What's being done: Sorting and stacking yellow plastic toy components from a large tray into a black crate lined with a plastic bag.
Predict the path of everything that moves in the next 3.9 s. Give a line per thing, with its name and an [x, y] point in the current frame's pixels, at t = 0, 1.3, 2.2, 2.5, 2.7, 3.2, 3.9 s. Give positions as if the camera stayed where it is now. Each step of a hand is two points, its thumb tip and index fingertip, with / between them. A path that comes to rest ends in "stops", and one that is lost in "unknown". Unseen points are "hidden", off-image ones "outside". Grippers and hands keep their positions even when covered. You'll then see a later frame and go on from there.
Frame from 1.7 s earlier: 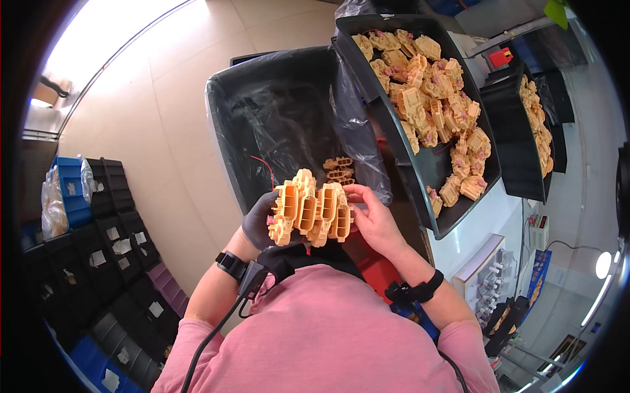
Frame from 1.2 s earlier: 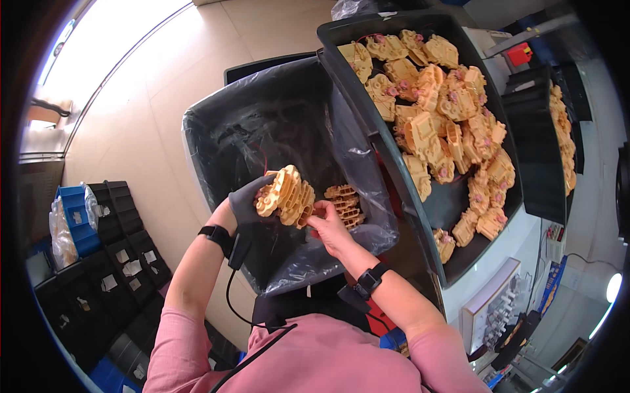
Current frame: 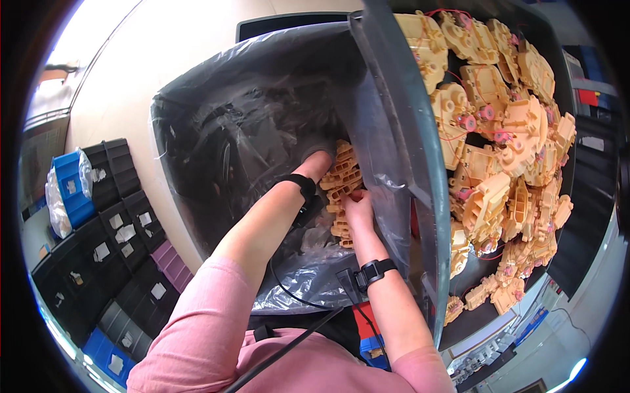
yellow plastic toy housing: hidden [458, 267] [447, 275] [388, 308] [373, 319] [357, 331] [363, 352]
yellow plastic toy housing: hidden hidden [579, 283] [556, 211] [549, 208] outside outside
left hand: [334, 131]/[324, 131] [302, 223]/[301, 188] [465, 336]/[476, 295] [414, 351]/[420, 310] [384, 359]/[403, 325] [375, 349]/[416, 338] [386, 377]/[404, 347]
right hand: [342, 194]/[351, 194] [459, 298]/[474, 275] [466, 352]/[500, 323] [540, 213]/[561, 189] [543, 216]/[559, 199] [477, 362]/[487, 363] outside

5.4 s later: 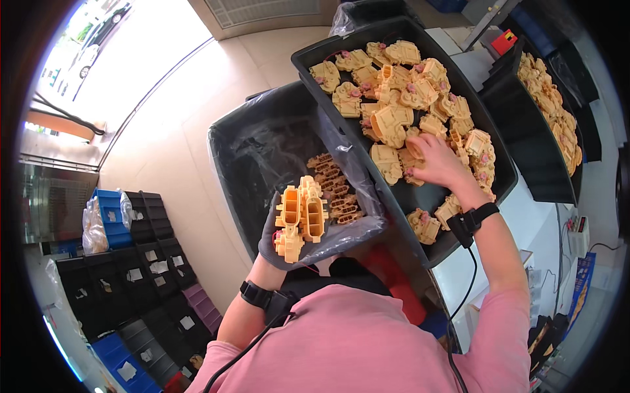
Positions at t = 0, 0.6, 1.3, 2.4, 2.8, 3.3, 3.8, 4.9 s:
yellow plastic toy housing: [288, 223] [225, 236] [202, 262] [243, 245] [235, 234] [227, 210] [211, 206] [255, 154]
yellow plastic toy housing: [312, 210] [233, 224] [211, 266] [267, 249] [259, 231] [249, 210] [233, 208] [265, 160]
yellow plastic toy housing: [416, 145] [409, 145] [198, 293] [282, 269] [280, 245] [262, 225] [232, 227] [263, 163]
yellow plastic toy housing: [480, 201] [480, 201] [480, 201] [480, 201] [476, 200] [470, 217] [350, 247] [277, 170]
left hand: [275, 198]/[305, 187] [214, 213]/[235, 205] [199, 253]/[220, 242] [248, 214]/[291, 224] [239, 209]/[276, 204] [235, 187]/[268, 191] [219, 194]/[242, 190] [258, 138]/[267, 152]
right hand: [419, 164]/[413, 138] [416, 167]/[428, 138] [233, 300]/[209, 288] [383, 222]/[385, 196] [482, 193]/[494, 190] [475, 213]/[492, 211] [351, 261]/[392, 235] [286, 176]/[290, 170]

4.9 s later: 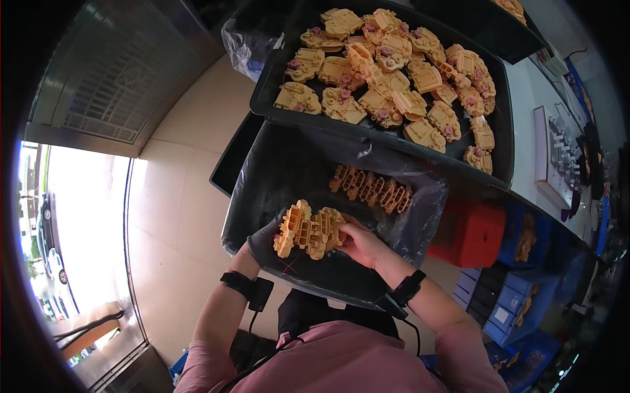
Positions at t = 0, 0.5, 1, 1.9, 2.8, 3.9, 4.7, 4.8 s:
yellow plastic toy housing: [289, 230] [303, 180] hidden hidden hidden hidden hidden hidden
yellow plastic toy housing: [303, 226] [316, 180] [324, 185] [310, 170] [322, 174] hidden hidden hidden
yellow plastic toy housing: [317, 235] [321, 175] [337, 181] [331, 174] [331, 170] hidden hidden hidden
yellow plastic toy housing: [332, 228] [332, 175] hidden hidden [341, 174] hidden hidden hidden
yellow plastic toy housing: hidden hidden hidden hidden hidden [329, 201] [300, 224] [301, 228]
yellow plastic toy housing: hidden hidden hidden hidden hidden hidden [343, 207] [331, 229]
left hand: [278, 215]/[297, 218] [276, 195]/[276, 191] [305, 190]/[302, 184] [287, 198]/[286, 194] [301, 186]/[299, 175] [306, 181]/[329, 171] [284, 202]/[310, 204] [291, 206]/[313, 209]
right hand: [340, 224]/[332, 213] [332, 180]/[340, 177] [332, 188]/[341, 179] [330, 171]/[325, 174] [342, 214]/[335, 212] [384, 155]/[390, 134] [378, 223]/[351, 207] [356, 242]/[330, 234]

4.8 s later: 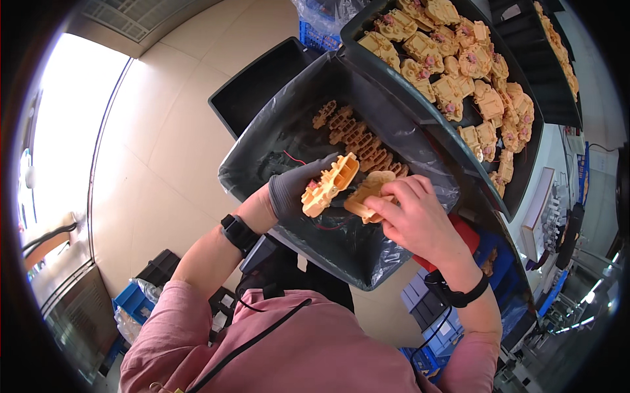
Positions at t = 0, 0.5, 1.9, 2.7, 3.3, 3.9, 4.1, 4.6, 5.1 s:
yellow plastic toy housing: [330, 184] [306, 210] [313, 188] [317, 105] [327, 98] [333, 100] [326, 102] stops
yellow plastic toy housing: [371, 196] [329, 224] [320, 208] [326, 142] [329, 106] hidden hidden hidden hidden
left hand: [329, 157]/[349, 169] [322, 186]/[339, 201] [306, 208]/[308, 176] [317, 122]/[308, 116] [326, 118]/[312, 94] [324, 110]/[320, 92] [316, 107]/[313, 97] [320, 118]/[314, 95] [317, 116]/[311, 95]
right hand: [390, 218]/[373, 203] [346, 231]/[332, 219] [324, 180]/[322, 156] [332, 121]/[331, 117] [330, 129]/[332, 115] [329, 122]/[333, 113] [324, 118]/[329, 110] [326, 119]/[332, 107] [325, 118]/[327, 104]

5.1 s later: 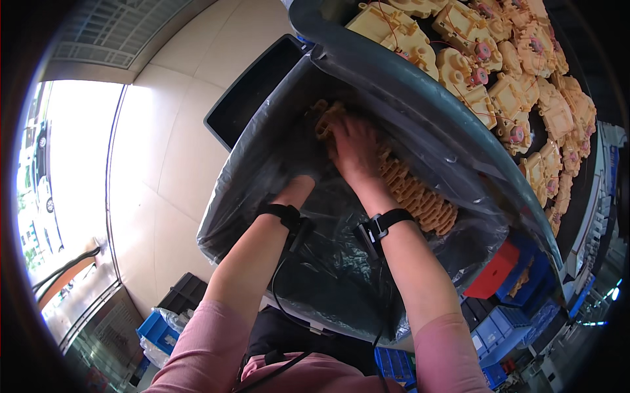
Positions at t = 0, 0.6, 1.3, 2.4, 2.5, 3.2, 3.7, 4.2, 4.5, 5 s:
yellow plastic toy housing: hidden hidden hidden hidden hidden [548, 166] [543, 160] [576, 228] [443, 353] [501, 325]
left hand: [326, 136]/[314, 109] [303, 142]/[302, 127] [308, 143]/[296, 132] unknown
right hand: [336, 141]/[336, 121] [321, 145]/[317, 125] [327, 135]/[317, 122] [340, 147]/[336, 134] [342, 146]/[337, 135] [353, 206]/[355, 189] [541, 175]/[552, 156] [568, 262]/[579, 221] [559, 304]/[569, 263] [596, 143]/[599, 133]

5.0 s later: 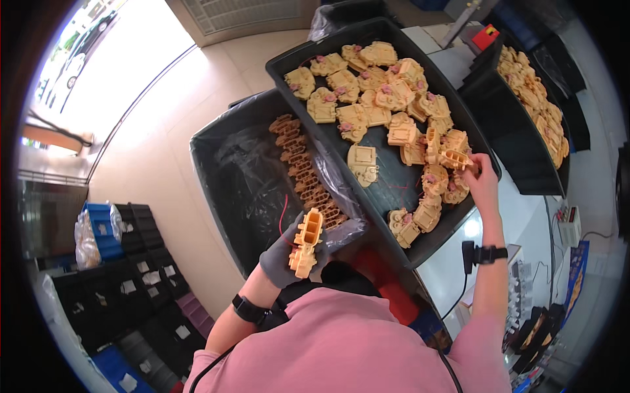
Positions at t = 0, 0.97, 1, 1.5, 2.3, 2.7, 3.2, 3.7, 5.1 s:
yellow plastic toy housing: [306, 242] [289, 269] [287, 270] [302, 246] [288, 268] [254, 284] [233, 278] [231, 277] [289, 239]
yellow plastic toy housing: [456, 159] [316, 259] [312, 259] [329, 234] [310, 255] [262, 273] [225, 274] [214, 272] [281, 225]
yellow plastic toy housing: [432, 144] [430, 140] [432, 140] [359, 234] [337, 257] [295, 268] [268, 274] [259, 275] [296, 224]
yellow plastic toy housing: [362, 164] [362, 164] [362, 164] [362, 164] [362, 164] [367, 157] [314, 270] [268, 264] [294, 215]
left hand: [296, 215]/[316, 224] [276, 246]/[307, 239] [270, 248]/[300, 238] [283, 225]/[313, 212] [273, 237]/[312, 222] [227, 261]/[272, 234] [211, 254]/[255, 236] [218, 261]/[245, 257] [276, 235]/[285, 227]
right hand: [468, 169]/[472, 161] [426, 149]/[432, 125] [429, 151]/[434, 128] [366, 264]/[365, 220] [371, 182]/[366, 162] [364, 172]/[372, 137] [313, 278]/[301, 244] [240, 238]/[258, 252] [284, 220]/[289, 205]

